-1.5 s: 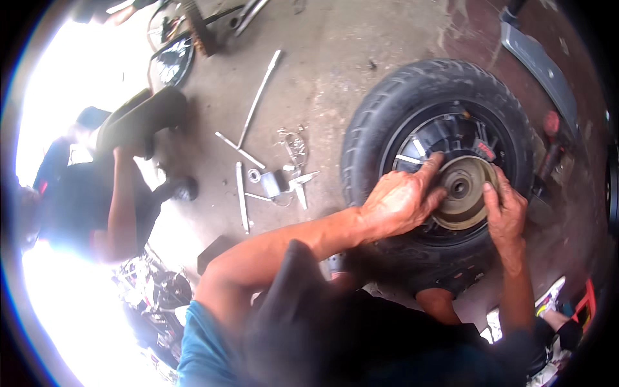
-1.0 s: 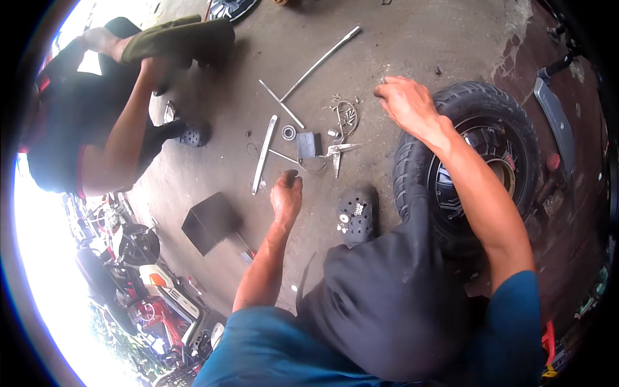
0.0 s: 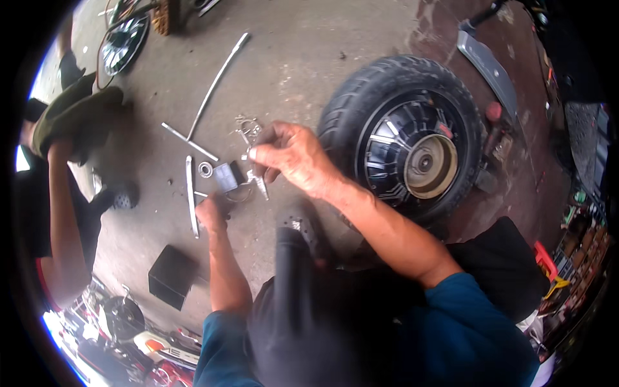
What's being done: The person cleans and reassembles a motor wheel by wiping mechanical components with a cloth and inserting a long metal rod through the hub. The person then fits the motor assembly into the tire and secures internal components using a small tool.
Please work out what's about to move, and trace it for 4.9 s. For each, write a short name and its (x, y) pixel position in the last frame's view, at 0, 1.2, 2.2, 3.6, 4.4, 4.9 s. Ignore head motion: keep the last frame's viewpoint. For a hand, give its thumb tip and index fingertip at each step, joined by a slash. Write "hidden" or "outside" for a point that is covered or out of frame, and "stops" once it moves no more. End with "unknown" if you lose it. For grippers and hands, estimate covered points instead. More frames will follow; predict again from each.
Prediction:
L-shaped hex key: (201, 194) (251, 176) (286, 173) hidden hidden (427, 102)
small metal bolt: (251, 153) (344, 163) (334, 167) hidden hidden hidden
left hand: (223, 197)/(226, 205) (266, 204)/(271, 194) (296, 166)/(294, 157) (446, 108)/(441, 99) (439, 100)/(439, 94) (427, 110)/(437, 110)
right hand: (253, 151)/(257, 148) (343, 171)/(339, 161) (339, 181)/(330, 166) (420, 103)/(428, 87) (422, 108)/(419, 87) (423, 102)/(431, 93)

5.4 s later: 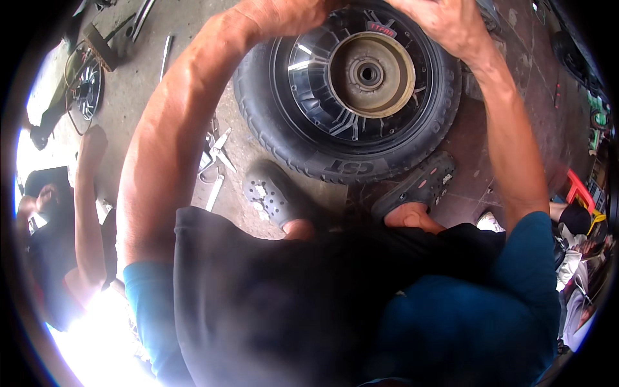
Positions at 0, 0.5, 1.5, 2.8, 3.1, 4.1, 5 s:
left hand: (348, 1)/(360, 1) (343, 1)/(334, 1) (345, 5)/outside (370, 2)/outside (357, 12)/(386, 0) (355, 5)/outside (325, 3)/(333, 2)
right hand: outside outside outside outside outside outside (371, 21)/(372, 8)

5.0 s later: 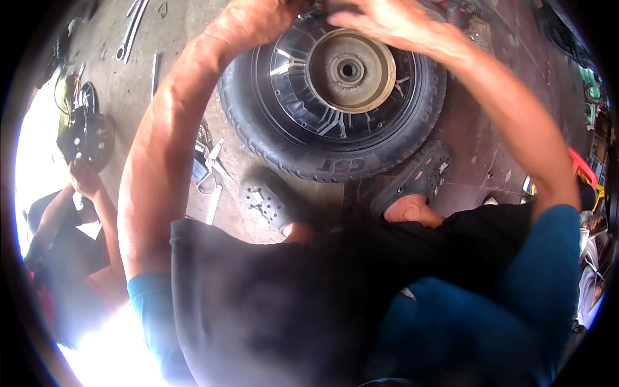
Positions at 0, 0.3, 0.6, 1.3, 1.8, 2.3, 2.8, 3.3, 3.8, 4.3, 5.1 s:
motor wheel with black tire: (335, 75) (335, 75) (335, 75) (342, 63) (340, 58) (331, 65) (332, 57) (338, 59) (335, 76) stops
L-shaped hex key: hidden outside outside (269, 71) (312, 82) (339, 96) (334, 83) (301, 70) outside hidden hidden
left hand: (298, 8)/(306, 6) (303, 12)/(313, 4) (283, 29)/(299, 20) (290, 41)/(295, 28) (310, 50)/(315, 24) (328, 60)/(317, 38) (323, 52)/(316, 29) (308, 35)/(311, 23) (314, 19)/(329, 9) (336, 16)/(350, 14) (304, 10)/outside
right hand: (343, 19)/(344, 6) (488, 46)/(482, 25) (368, 53)/(370, 27) (361, 52)/(356, 33) (369, 59)/(365, 39) (377, 68)/(366, 44) (374, 61)/(365, 38) (367, 55)/(359, 32) outside outside outside

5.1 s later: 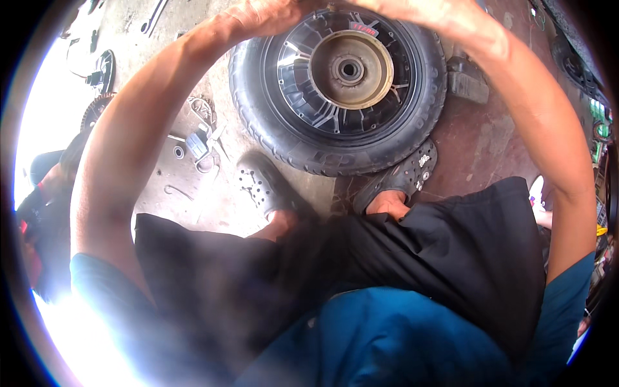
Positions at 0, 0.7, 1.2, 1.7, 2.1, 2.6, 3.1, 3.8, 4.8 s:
left hand: (323, 8)/(340, 0) (339, 4)/outside (340, 5)/outside (325, 8)/(343, 5) (324, 3)/(333, 1) (338, 5)/(348, 6) (330, 5)/(343, 3) (349, 1)/(362, 0) (340, 4)/outside

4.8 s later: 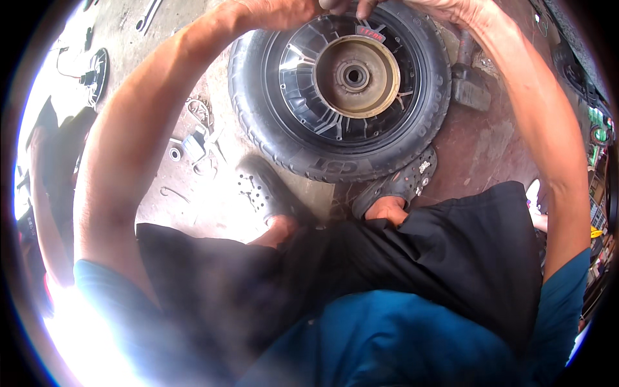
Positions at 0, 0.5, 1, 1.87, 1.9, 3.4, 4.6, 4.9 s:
motor wheel with black tire: (341, 78) (341, 78) (341, 78) (341, 78) (341, 78) (401, 43) (96, 55) (140, 36)
L-shaped hex key: hidden hidden hidden outside outside hidden (56, 124) (93, 55)
left hand: (339, 7)/outside (348, 5)/outside (323, 8)/outside outside outside outside unknown
right hand: outside outside outside outside outside (543, 158)/(511, 86) (175, 196)/outside unknown

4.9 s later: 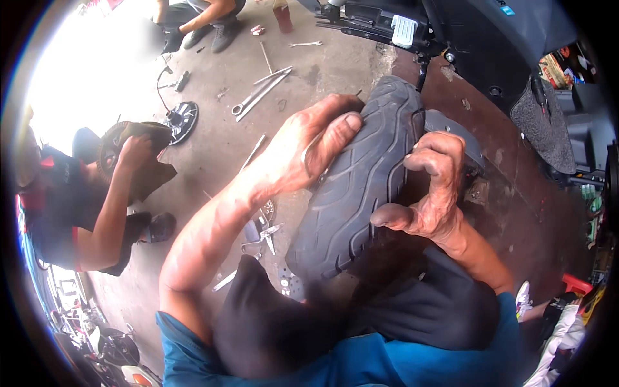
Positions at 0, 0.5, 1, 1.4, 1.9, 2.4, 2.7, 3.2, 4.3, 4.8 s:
motor wheel with black tire: (358, 182) (392, 184) (408, 212) (378, 206) (379, 204) (377, 204) (383, 203) (382, 205) (397, 192) (397, 192)
L-shaped hex key: (307, 157) (282, 174) (321, 195) hidden hidden hidden hidden hidden (306, 215) hidden
red and black impact driver: (453, 204) (453, 204) (453, 204) (453, 204) (475, 183) (481, 190) (483, 184) (499, 192) (493, 163) hidden
left hand: (361, 118)/(357, 105) (298, 150)/(296, 146) (335, 177)/(332, 173) (312, 190)/(303, 182) (311, 191)/(301, 181) (308, 187)/(300, 183) (314, 196)/(306, 192) (310, 196)/(303, 194) (308, 226)/(308, 223) (254, 226)/(250, 225)
right hand: (369, 212)/(408, 156) (455, 179)/(466, 131) (485, 216)/(482, 213) (444, 201)/(443, 202) (451, 204)/(468, 200) (463, 203)/(471, 200) (470, 196)/(477, 196) (492, 200)/(503, 195) (471, 168)/(474, 166) (303, 186)/(306, 180)

